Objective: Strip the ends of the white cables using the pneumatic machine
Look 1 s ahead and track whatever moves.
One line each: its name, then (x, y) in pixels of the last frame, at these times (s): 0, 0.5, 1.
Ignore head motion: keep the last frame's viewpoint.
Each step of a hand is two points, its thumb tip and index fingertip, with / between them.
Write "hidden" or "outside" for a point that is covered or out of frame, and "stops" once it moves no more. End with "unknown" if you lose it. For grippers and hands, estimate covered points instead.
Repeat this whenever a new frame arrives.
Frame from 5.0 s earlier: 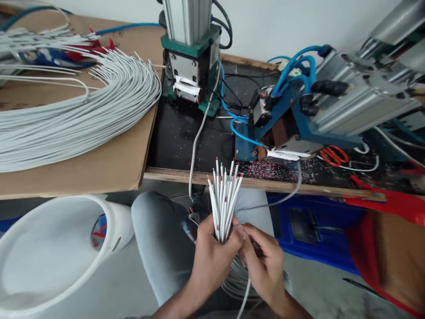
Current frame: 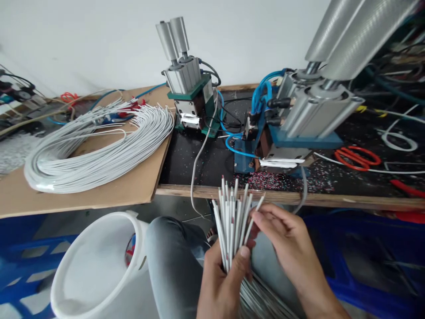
bundle of white cables: (232, 232) (220, 231) (225, 232)
single white cable: (251, 226) (280, 297) (273, 271)
left hand: (246, 242)/(245, 242) (246, 237)/(244, 247) (247, 248)/(245, 252)
right hand: (258, 212)/(254, 217) (252, 254)/(252, 268) (249, 255)/(244, 263)

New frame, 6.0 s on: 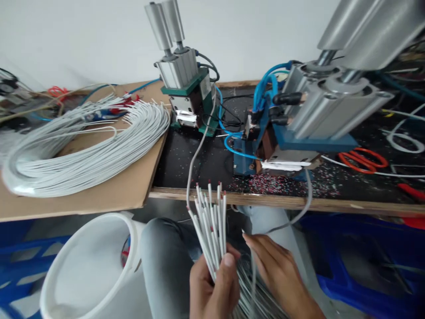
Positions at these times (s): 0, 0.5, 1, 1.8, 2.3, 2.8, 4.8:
bundle of white cables: (213, 239) (217, 240) (220, 241) (223, 239) (224, 236) (213, 229) (223, 237)
single white cable: hidden (256, 247) (287, 318) outside outside (311, 260) hidden
right hand: (265, 251)/(243, 236) (268, 212)/(260, 221) (247, 264)/(251, 286) (247, 262)/(241, 277) (251, 264)/(236, 253) (290, 229)/(283, 218) unknown

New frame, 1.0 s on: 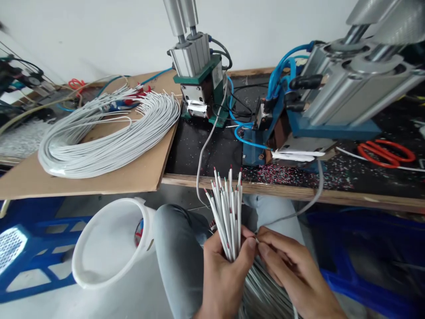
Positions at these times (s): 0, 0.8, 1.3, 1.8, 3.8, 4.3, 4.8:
bundle of white cables: (228, 223) (231, 222) (232, 219) (221, 212) (231, 219) (229, 216) (244, 226)
single white cable: (289, 292) (279, 307) (283, 314) (317, 243) hidden (267, 267) hidden
left hand: (254, 235)/(252, 241) (253, 238)/(253, 245) (256, 233)/(252, 240) (241, 216)/(240, 219) (264, 230)/(255, 238) (246, 230)/(253, 230) (262, 235)/(263, 234)
right hand: (254, 244)/(256, 264) (253, 243)/(247, 256) (257, 246)/(243, 234) (297, 216)/(292, 204) unknown

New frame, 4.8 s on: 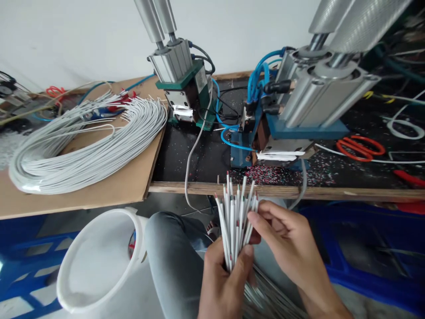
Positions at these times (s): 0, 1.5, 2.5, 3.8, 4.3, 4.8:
bundle of white cables: (234, 230) (234, 226) (220, 221) hidden hidden (219, 223)
single white cable: (251, 226) (262, 296) (250, 273) (292, 210) (290, 211) (271, 259)
left hand: (250, 239)/(253, 237) (250, 253)/(248, 254) (240, 229)/(237, 241) unknown
right hand: (246, 217)/(249, 226) (250, 254)/(251, 270) (258, 263)/(235, 257) (283, 171)/(282, 158) (282, 172)/(279, 160) (267, 238)/(258, 227)

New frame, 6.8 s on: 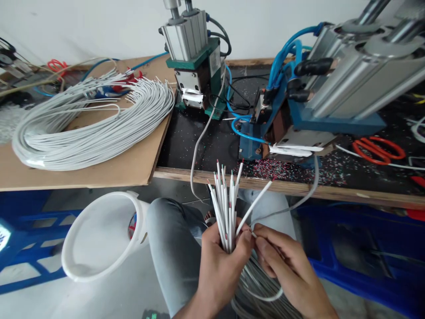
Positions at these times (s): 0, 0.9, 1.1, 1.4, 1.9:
single white cable: (278, 292) (264, 298) (265, 295) (265, 298) (259, 294)
right hand: (255, 241)/(255, 254) (253, 233)/(247, 250) (256, 230)/(249, 245) (252, 234)/(247, 250) (252, 229)/(244, 246)

